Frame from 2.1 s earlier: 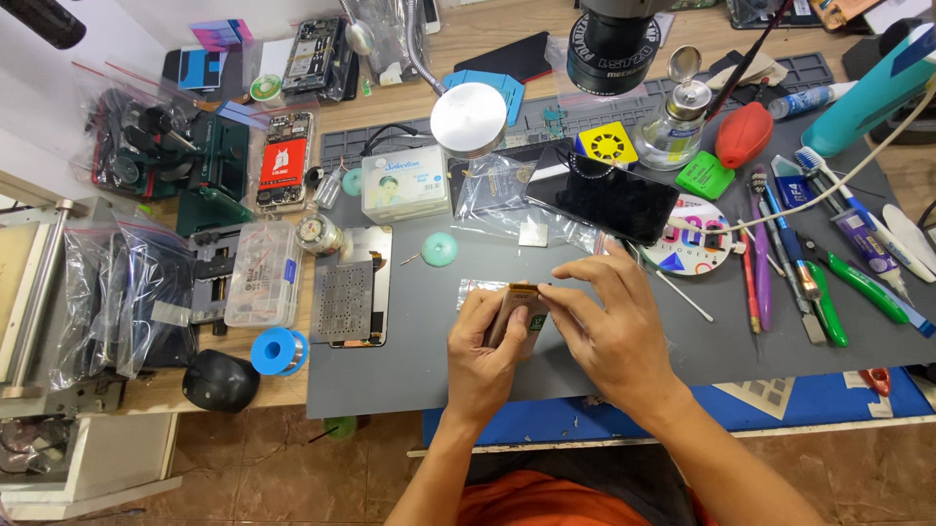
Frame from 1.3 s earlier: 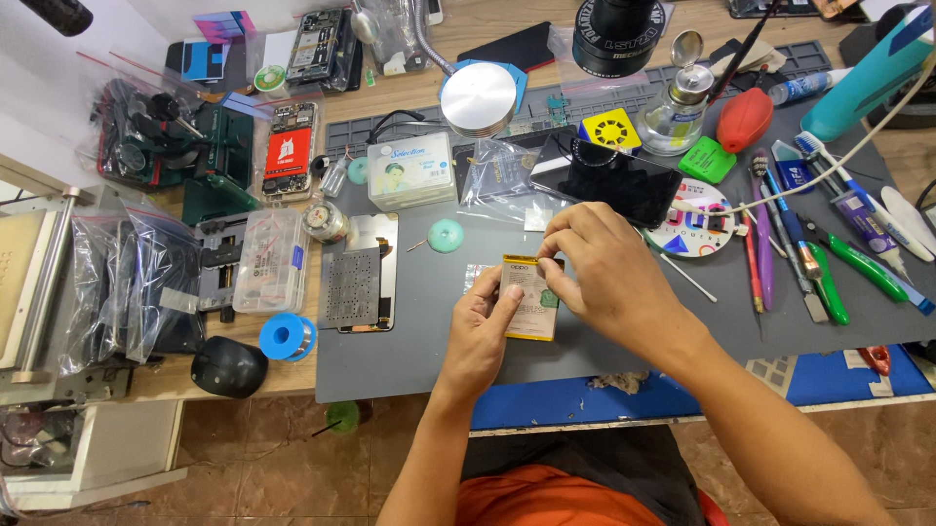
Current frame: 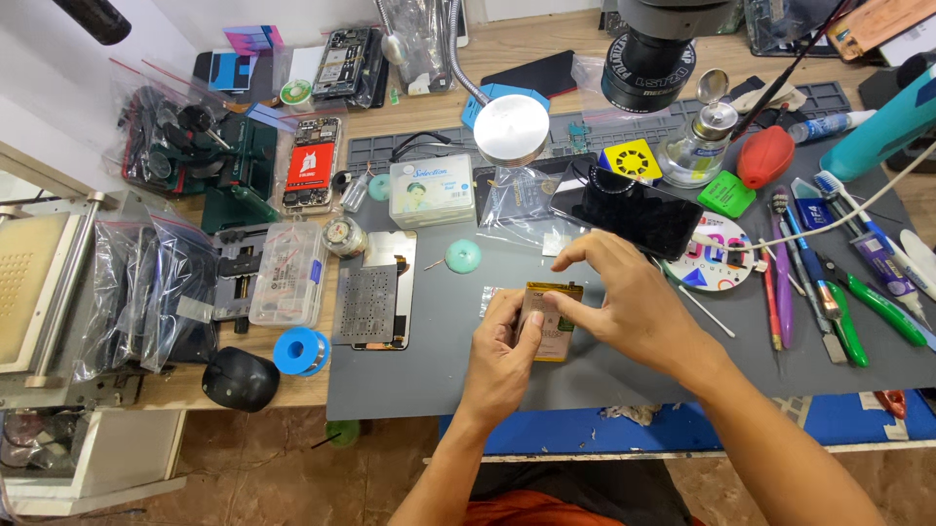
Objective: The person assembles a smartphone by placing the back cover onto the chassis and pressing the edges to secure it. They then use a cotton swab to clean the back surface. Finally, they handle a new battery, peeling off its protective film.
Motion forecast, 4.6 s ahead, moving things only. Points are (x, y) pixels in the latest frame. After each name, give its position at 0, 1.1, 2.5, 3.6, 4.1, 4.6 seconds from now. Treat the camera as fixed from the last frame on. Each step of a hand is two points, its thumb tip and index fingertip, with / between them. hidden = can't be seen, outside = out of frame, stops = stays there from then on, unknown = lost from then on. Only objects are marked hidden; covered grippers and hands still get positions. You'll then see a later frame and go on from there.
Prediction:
phone battery with yellow edges: (548, 321) (547, 322) (548, 328) (522, 313) (524, 312) (535, 317)
left hand: (537, 311)/(549, 294) (537, 317)/(535, 276) (542, 320)/(539, 295) (514, 321)/(500, 299) (520, 322)/(508, 298) (525, 326)/(514, 297)
right hand: (557, 296)/(562, 274) (550, 292)/(546, 283) (558, 287)/(560, 289) (548, 285)/(546, 271) (554, 286)/(545, 278) (573, 270)/(572, 277)

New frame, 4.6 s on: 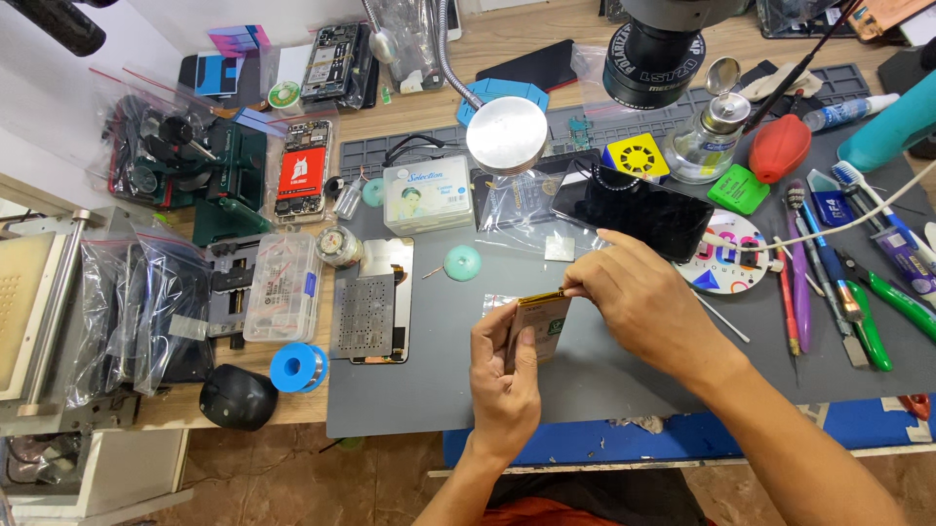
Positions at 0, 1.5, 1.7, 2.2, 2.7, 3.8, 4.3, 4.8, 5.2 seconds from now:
phone battery with yellow edges: (538, 327) (543, 351) (543, 359) (547, 355) (571, 374) (536, 349) (540, 325) (532, 308) (529, 304)
thin yellow tape strip: hidden hidden hidden (573, 315) (576, 298) (626, 251) (613, 313) (609, 309) (599, 329)
left hand: (529, 337)/(516, 307) (527, 331)/(518, 309) (524, 334)/(519, 311) (532, 337)/(525, 315) (567, 357)/(567, 335) (516, 331)/(511, 329) (509, 320)/(494, 308) (508, 317)/(497, 279) (492, 314)/(492, 278)
right hand: (577, 278)/(576, 285) (588, 318)/(588, 330) (605, 282)/(602, 291) (588, 311)/(593, 330) (593, 267)/(595, 275) (619, 260)/(614, 274) (612, 299)/(608, 295) (619, 302)/(606, 287) (600, 307)/(594, 308)

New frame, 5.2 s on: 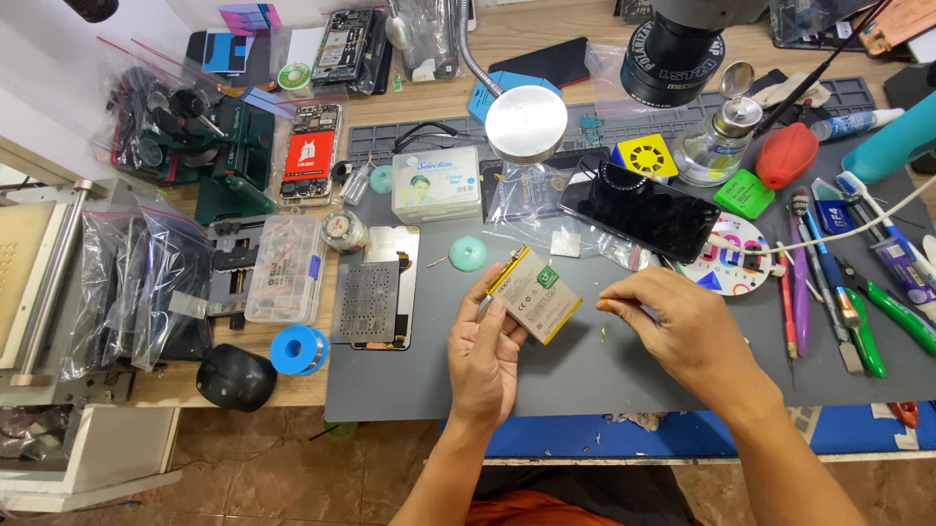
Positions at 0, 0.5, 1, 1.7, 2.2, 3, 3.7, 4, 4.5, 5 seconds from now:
phone battery with yellow edges: (535, 295) (514, 286) (520, 286) (577, 302) (589, 301) (600, 312) (604, 311) (594, 314) (586, 317) (580, 322)
thin yellow tape strip: (604, 323) (621, 323) (554, 382) stops
left hand: (499, 304)/(499, 268) (482, 302)/(475, 266) (496, 301)/(483, 269) (537, 279)/(533, 267) (532, 273)/(540, 277) (554, 289)/(568, 290) (563, 309)/(558, 287) (558, 302)/(555, 286) (587, 308)/(575, 285) (576, 299)/(580, 283)
right hand: (606, 301)/(601, 302) (627, 321)/(592, 302) (557, 342)/(545, 289) (591, 327)/(571, 295) (617, 301)/(600, 290) (630, 298)/(607, 268) (634, 300)/(625, 261) (622, 308)/(606, 271) (606, 335)/(583, 293) (633, 310)/(598, 300)

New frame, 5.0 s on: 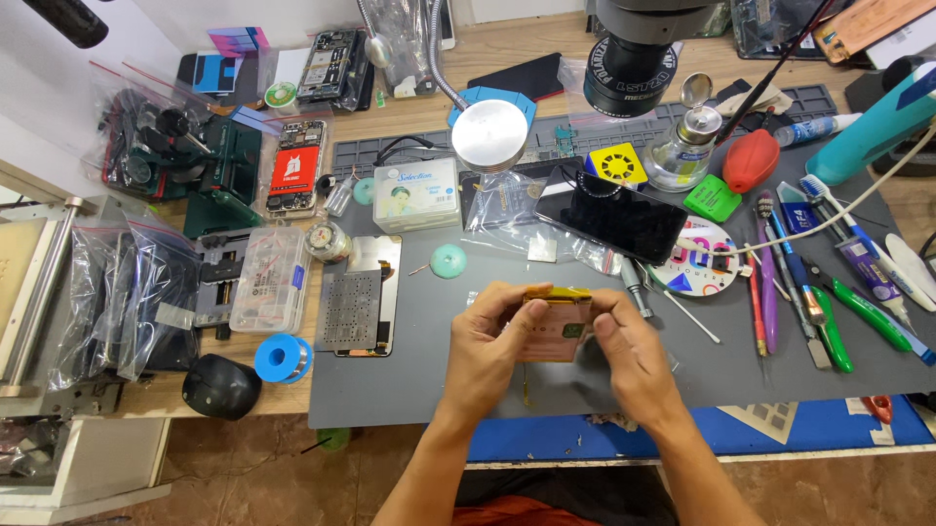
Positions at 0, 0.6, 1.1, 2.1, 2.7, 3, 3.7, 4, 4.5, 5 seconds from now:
phone battery with yellow edges: (553, 324) (539, 333) (541, 330) (531, 325) (542, 332) (545, 335) (551, 345) stops
left hand: (546, 301)/(551, 287) (550, 319)/(555, 308) (539, 308)/(547, 304) (508, 308)/(512, 293) (521, 304)/(526, 292) (532, 308)/(528, 301) (536, 311)/(545, 310) (542, 309)/(544, 302) (536, 308)/(537, 297) (532, 308)/(530, 294)
right hand: (603, 312)/(571, 304) (564, 314)/(556, 306) (561, 306)/(551, 299) (575, 297)/(563, 287) (554, 305)/(544, 304) (559, 311)/(547, 311) (559, 302)/(550, 303) stops

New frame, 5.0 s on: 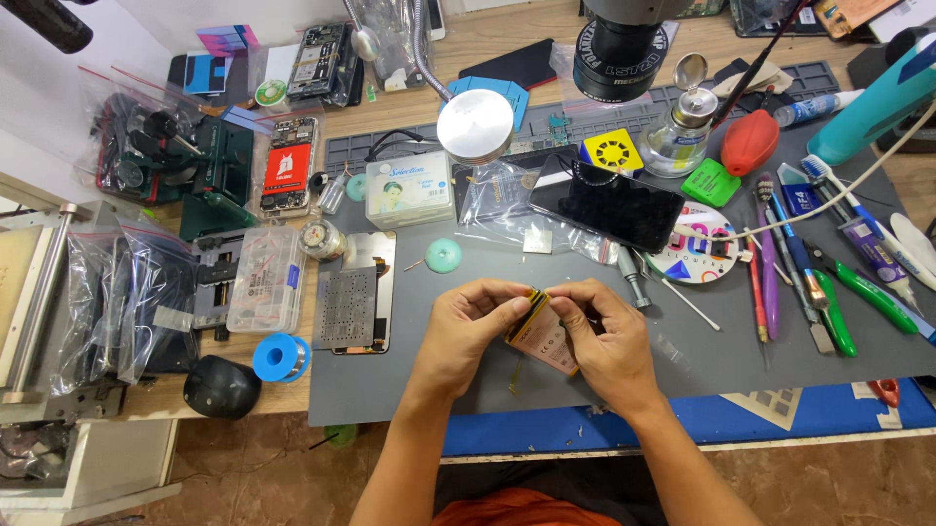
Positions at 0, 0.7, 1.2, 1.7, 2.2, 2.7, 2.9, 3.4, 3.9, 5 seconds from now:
phone battery with yellow edges: (547, 335) (558, 346) (564, 358) (564, 366) (562, 363) (563, 360) (563, 361) (563, 361) (550, 351) (558, 353)
left hand: (528, 302)/(526, 287) (549, 330)/(550, 310) (538, 309)/(552, 302) (529, 314)/(549, 319) (523, 316)/(543, 325) (525, 313)/(533, 317) (528, 313)/(534, 320) (526, 314)/(530, 322) (520, 313)/(521, 320) (506, 319)/(505, 329)
right hand: (555, 296)/(548, 295) (557, 308)/(551, 306) (558, 299)/(555, 309) (565, 308)/(548, 310) (560, 308)/(546, 307) (562, 305)/(546, 307) (563, 304)/(545, 306) (561, 304)/(546, 306) (563, 305)/(546, 330) (557, 297)/(550, 326)

